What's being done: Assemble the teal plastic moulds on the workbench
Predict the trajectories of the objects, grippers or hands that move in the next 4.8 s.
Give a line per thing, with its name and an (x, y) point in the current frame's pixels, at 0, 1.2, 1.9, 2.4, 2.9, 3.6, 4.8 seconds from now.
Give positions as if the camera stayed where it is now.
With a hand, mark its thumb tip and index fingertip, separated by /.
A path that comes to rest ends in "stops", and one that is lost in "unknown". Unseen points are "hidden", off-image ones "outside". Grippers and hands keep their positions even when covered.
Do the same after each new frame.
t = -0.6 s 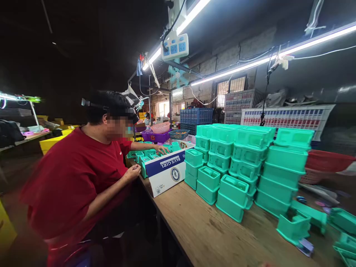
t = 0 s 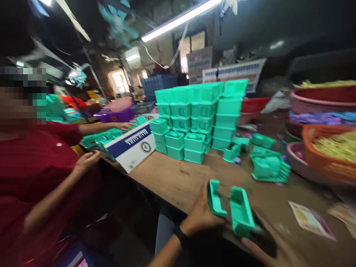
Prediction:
teal plastic mould half: (215, 199) (217, 205) (216, 205) (215, 204) (214, 207) (213, 208) (236, 227)
teal plastic mould half: (241, 211) (234, 211) (231, 211) (228, 211) (228, 215) (228, 216) (255, 245)
left hand: (235, 234)/(213, 183) (231, 236)/(215, 184) (231, 237)/(214, 187) (237, 241)/(218, 187) (243, 241)/(212, 192) (231, 234)/(210, 197) outside/(229, 207)
right hand: (250, 238)/(250, 211) (230, 236)/(231, 189) (225, 239)/(232, 190) (219, 234)/(236, 192) (222, 231)/(236, 197) (225, 230)/(236, 199) (275, 213)/(230, 202)

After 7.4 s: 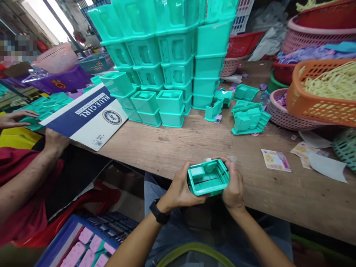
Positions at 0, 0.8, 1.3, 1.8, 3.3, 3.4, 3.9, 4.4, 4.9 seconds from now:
teal plastic mould half: (207, 171) (204, 173) (203, 169) (205, 164) (213, 170) (213, 168) (208, 169) (221, 163) (217, 161)
teal plastic mould half: (210, 185) (205, 187) (209, 182) (217, 175) (217, 185) (217, 183) (211, 184) (225, 179) (218, 176)
left hand: (209, 196)/(200, 168) (201, 197)/(200, 169) (200, 190)/(196, 173) (197, 183)/(197, 173) (210, 200)/(198, 163) (213, 197)/(201, 162) (219, 188)/(214, 162) (232, 197)/(213, 155) (232, 187)/(220, 158)
right hand: (234, 164)/(213, 162) (224, 168)/(211, 164) (199, 188)/(196, 185) (195, 186)/(191, 194) (244, 158)/(221, 162) (246, 157)/(223, 156) (212, 160)/(203, 161) (248, 150)/(222, 152) (224, 155)/(215, 156)

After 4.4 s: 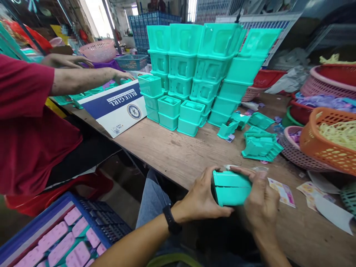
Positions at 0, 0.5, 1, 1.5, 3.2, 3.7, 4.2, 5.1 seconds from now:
teal plastic mould half: (231, 179) (226, 176) (218, 177) (229, 195) (203, 166) (203, 150) (210, 143) (209, 133)
teal plastic mould half: (232, 195) (225, 191) (221, 189) (233, 212) (210, 168) (203, 160) (210, 151) (210, 140)
teal plastic mould half: hidden hidden hidden hidden hidden (265, 133) (265, 133) (240, 162)
left hand: (234, 215)/(223, 170) (236, 205)/(229, 175) (220, 205)/(206, 172) (217, 221)/(207, 180) (199, 183)/(203, 157) (194, 160)/(201, 153) (201, 153)/(207, 148) (235, 168)/(220, 144)
right hand: (262, 173)/(232, 170) (237, 172)/(224, 172) (265, 174)/(245, 162) (277, 189)/(230, 182) unknown

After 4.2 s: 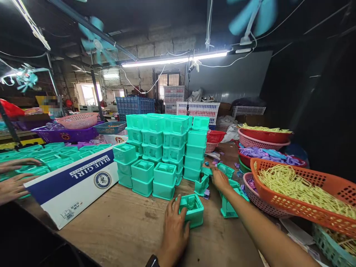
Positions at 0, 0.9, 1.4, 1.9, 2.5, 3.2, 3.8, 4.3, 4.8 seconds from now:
teal plastic mould half: (189, 205) (185, 195) stops
teal plastic mould half: (192, 217) (187, 204) stops
teal plastic mould half: (231, 187) (221, 227) (196, 255) (196, 248) stops
teal plastic mould half: (233, 205) (233, 205) (233, 205) (233, 205) (226, 240) (225, 234) (208, 219) stops
teal plastic mould half: hidden hidden (230, 196) (230, 196) (230, 196) (230, 196) (230, 196) (245, 220) (236, 216)
left hand: (182, 222)/(188, 212) (219, 241)/(198, 208) outside/(187, 221) outside/(187, 225) outside/(187, 225) outside/(186, 227) outside/(184, 226) outside/(185, 225) outside/(185, 226)
right hand: (209, 173)/(209, 168) (240, 253)/(234, 243) (227, 262)/(220, 250) (242, 204)/(245, 198) (247, 262)/(243, 252) (235, 248)/(232, 245) (236, 204)/(236, 203) (258, 207)/(254, 206) (248, 211)/(248, 216)

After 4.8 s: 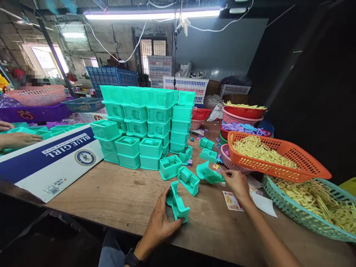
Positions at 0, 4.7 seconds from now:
teal plastic mould half: (177, 202) (198, 208)
teal plastic mould half: (209, 174) (245, 197)
left hand: (178, 218)/(169, 188) (209, 234)/(208, 204)
right hand: (221, 172)/(220, 176) outside

